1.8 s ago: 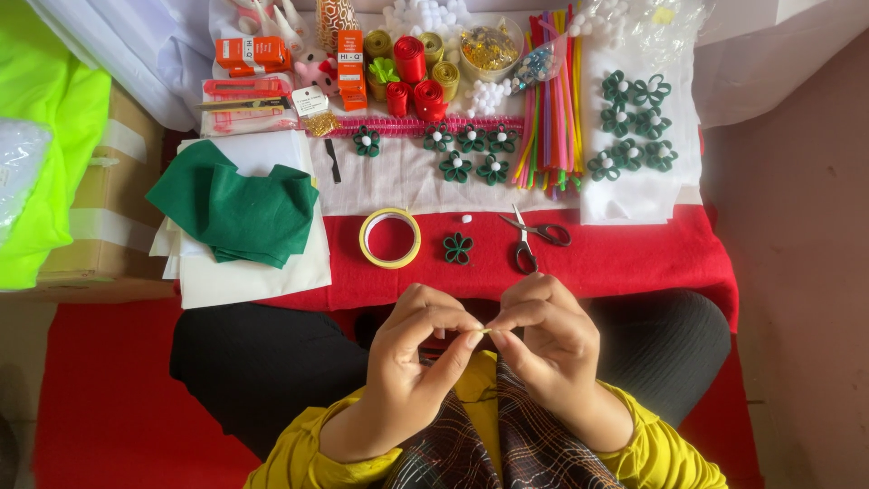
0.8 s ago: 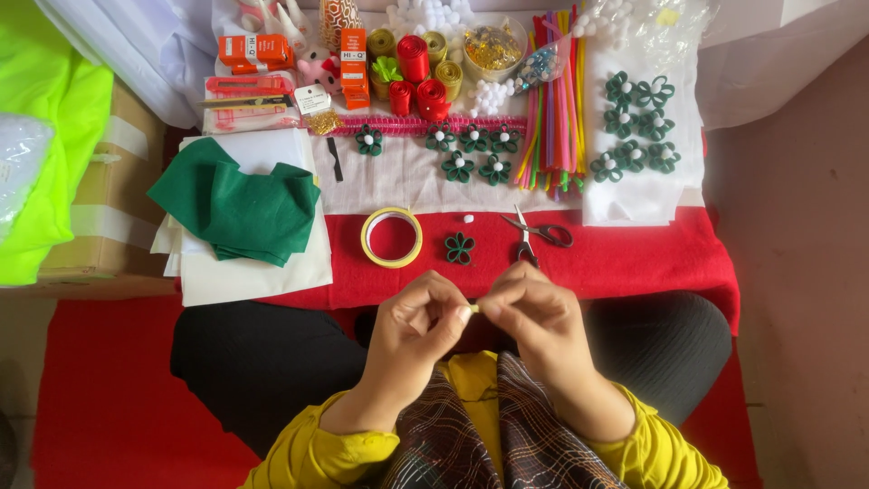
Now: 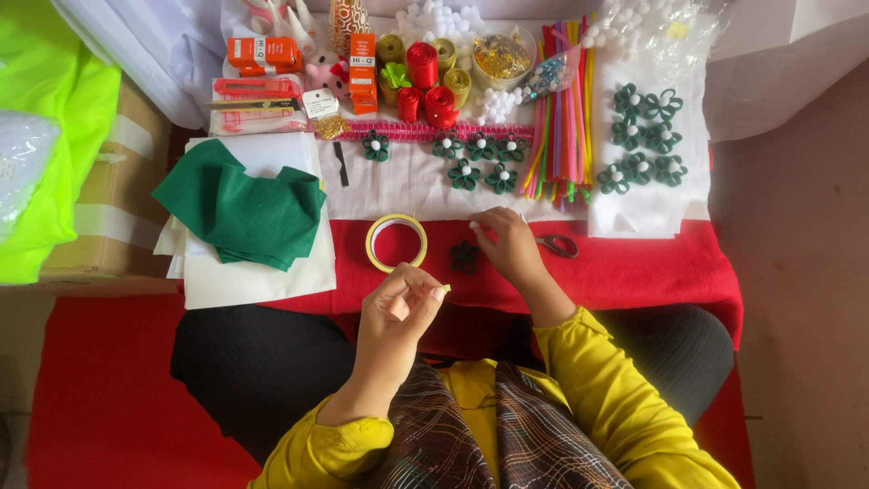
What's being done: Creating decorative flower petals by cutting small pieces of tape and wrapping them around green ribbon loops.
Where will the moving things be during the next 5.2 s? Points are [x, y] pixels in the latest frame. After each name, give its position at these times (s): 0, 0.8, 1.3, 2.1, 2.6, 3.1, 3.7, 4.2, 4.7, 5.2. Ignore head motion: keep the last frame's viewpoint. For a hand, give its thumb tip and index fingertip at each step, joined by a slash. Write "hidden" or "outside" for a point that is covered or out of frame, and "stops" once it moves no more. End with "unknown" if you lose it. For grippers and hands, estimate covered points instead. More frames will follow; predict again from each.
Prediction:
small yellow tape piece: [445, 288] [475, 328] [486, 341] hidden hidden hidden hidden hidden hidden hidden
white pom-pom: [474, 224] [503, 362] [505, 380] [520, 398] [525, 402] [531, 364] [527, 291] [505, 289] [488, 256] [471, 258]
left hand: [445, 290]/[445, 296] [469, 342]/[468, 332] [480, 352]/[480, 345] [507, 388]/[501, 370] [514, 385]/[507, 375] [510, 404]/[524, 348] [488, 334]/[496, 295] [483, 314]/[487, 292] [470, 288]/[469, 269] [470, 280]/[469, 239]
right hand: [475, 229]/[471, 218] [501, 357]/[506, 341] [492, 364]/[506, 359] [504, 381]/[517, 382] [513, 389]/[533, 396] [524, 350]/[537, 355] [539, 293]/[530, 273] [521, 284]/[502, 276] [492, 259]/[496, 251] [475, 263]/[475, 253]

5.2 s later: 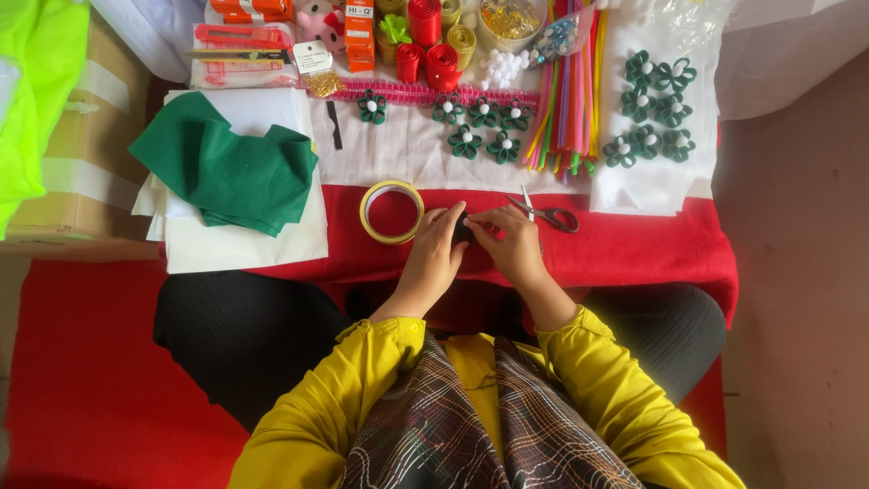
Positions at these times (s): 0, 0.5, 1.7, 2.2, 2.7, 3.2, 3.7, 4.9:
left hand: [463, 246]/[463, 202] [463, 247]/[465, 204] [455, 244]/[471, 220] [445, 241]/[462, 212] [441, 241]/[450, 204] [443, 242]/[453, 205] [445, 243]/[455, 206] [452, 217]/[456, 206]
right hand: [469, 227]/[469, 217] [466, 229]/[465, 219] [488, 235]/[487, 231] [481, 236]/[482, 228] [464, 227]/[464, 223] [465, 228]/[463, 222] [465, 228]/[464, 224] [473, 223]/[471, 220]

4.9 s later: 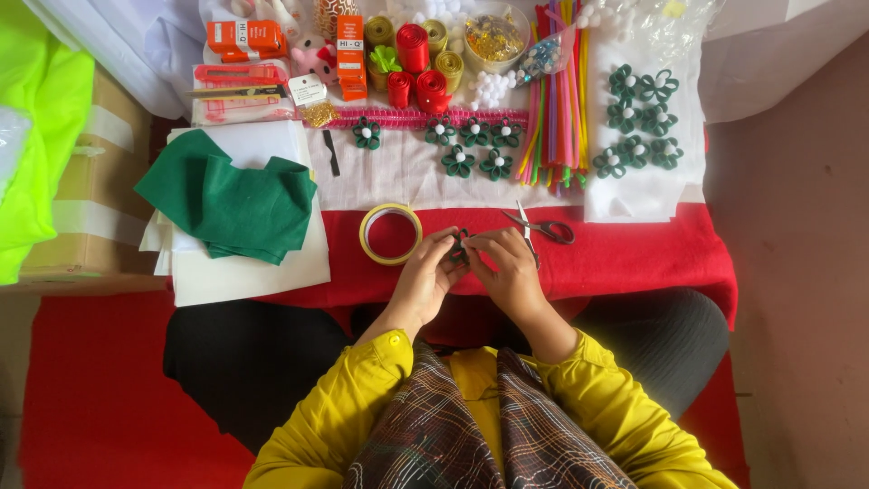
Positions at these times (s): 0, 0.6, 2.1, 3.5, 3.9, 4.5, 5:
white pom-pom: hidden [413, 179] [429, 122] stops
green ribbon flower: [458, 244] [414, 180] [430, 124] stops
green ribbon flower with white center: [367, 133] [367, 133] [380, 126] [469, 193] [492, 237] stops
yellow tape roll: [390, 234] [390, 234] [390, 234] [390, 234] [390, 234] [434, 249] [476, 303]
left hand: [450, 238]/[454, 227] [415, 176]/[407, 165] [365, 124]/[372, 113] [454, 220]/[464, 199] [483, 262]/[482, 209] [465, 286]/[426, 204] [501, 346]/[476, 255]
right hand: [470, 243]/[467, 241] [551, 231]/[551, 224] [545, 234]/[551, 227] [543, 233]/[550, 225] [545, 232]/[550, 225] [544, 234]/[547, 229] [502, 265]/[503, 265]

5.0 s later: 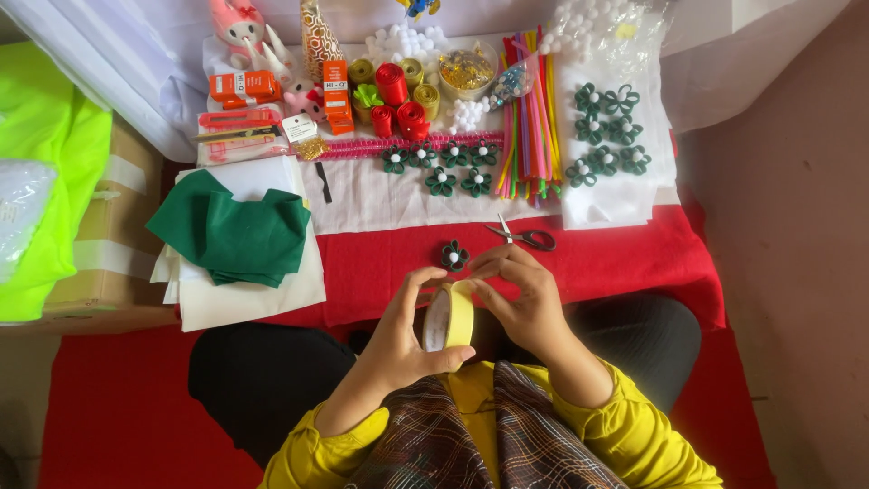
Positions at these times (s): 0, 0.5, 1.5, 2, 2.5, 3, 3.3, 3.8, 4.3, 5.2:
yellow tape roll: [448, 319] [462, 333] [451, 340] [440, 347] [432, 382] [431, 397] stops
black-handled scissors: [519, 240] [519, 240] [519, 240] [528, 258] [559, 347] [534, 355] [529, 353] [529, 354] [528, 353] [523, 349]
left hand: [472, 358]/[444, 273] [474, 365]/[479, 300] [465, 385]/[458, 281] [449, 395]/[442, 280] [426, 462]/[456, 297] [431, 470]/[469, 316] [432, 473]/[469, 318] [431, 471]/[463, 310] [430, 471]/[464, 311] [422, 476]/[470, 318]
right hand: [468, 281]/[470, 281] [483, 283]/[484, 277] [518, 254]/[529, 232] [530, 281]/[547, 275] [561, 390]/[552, 351] [542, 398]/[549, 362] [537, 395]/[544, 362] [538, 394]/[547, 364] [539, 393]/[548, 364] [533, 386]/[544, 363]

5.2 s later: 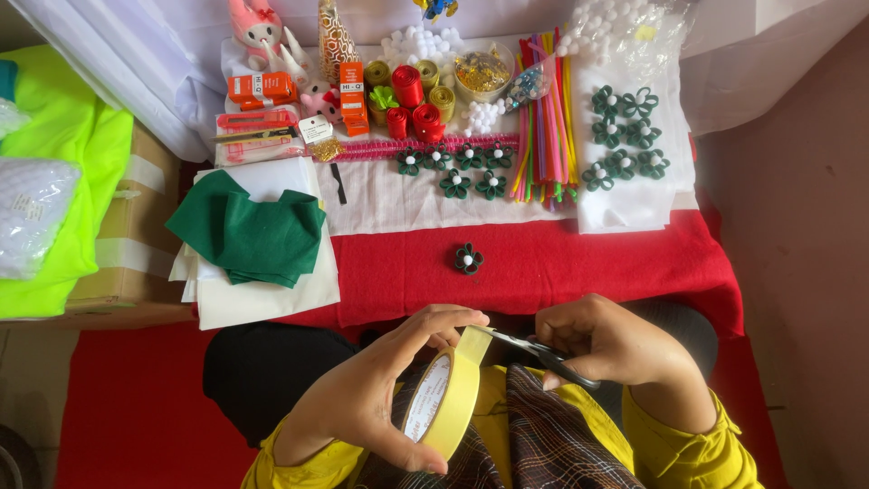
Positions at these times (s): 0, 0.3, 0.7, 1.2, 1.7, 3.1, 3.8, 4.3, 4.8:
yellow tape roll: [443, 403] [441, 404] [433, 403] [396, 249] [385, 252] stops
black-handled scissors: [536, 353] [535, 350] [539, 347] [532, 295] [523, 303] [510, 332] [510, 330] [510, 327] [511, 313]
small yellow tape piece: hidden hidden hidden [496, 259] [478, 274] [464, 291] [464, 289] stops
yellow tape offcut: hidden hidden hidden [504, 267] [487, 281] [475, 286] [474, 282] [475, 280] [477, 265]
left hand: [435, 478]/[483, 321] [435, 479]/[485, 319] [409, 464]/[473, 309] [417, 275]/[405, 204] [474, 275]/[483, 265] [455, 290]/[462, 291] stops
right hand: [545, 391]/[556, 368] [545, 386]/[555, 365] [538, 380]/[553, 357] [530, 330]/[546, 289] [529, 335]/[534, 287] [505, 361]/[513, 348] [505, 358]/[515, 349] [504, 356]/[515, 347] [499, 341]/[513, 331]

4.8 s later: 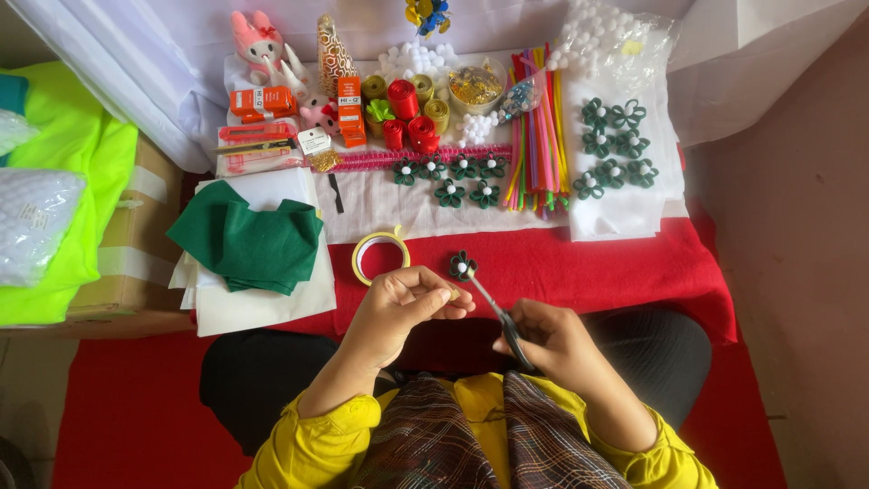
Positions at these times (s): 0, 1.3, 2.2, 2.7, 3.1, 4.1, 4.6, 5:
black-handled scissors: [504, 321] [527, 264] stops
small yellow tape piece: [452, 293] [465, 299] [459, 312] [457, 322] [457, 315] [468, 326] [471, 323] [464, 315]
yellow tape offcut: [470, 273] [505, 246] stops
left hand: [449, 293]/[454, 296] [441, 323]/[465, 303] [451, 329]/[463, 307] [451, 330]/[455, 322] [454, 326]/[458, 315] [439, 330]/[442, 317] [464, 337]/[462, 337] [460, 325]/[460, 322]
right hand: [492, 348]/[507, 338] [501, 310]/[488, 290] [486, 330]/[470, 309] [481, 345]/[467, 327] [469, 329]/[465, 311] [480, 333]/[483, 325] [485, 331]/[483, 328] [479, 328]/[473, 319]

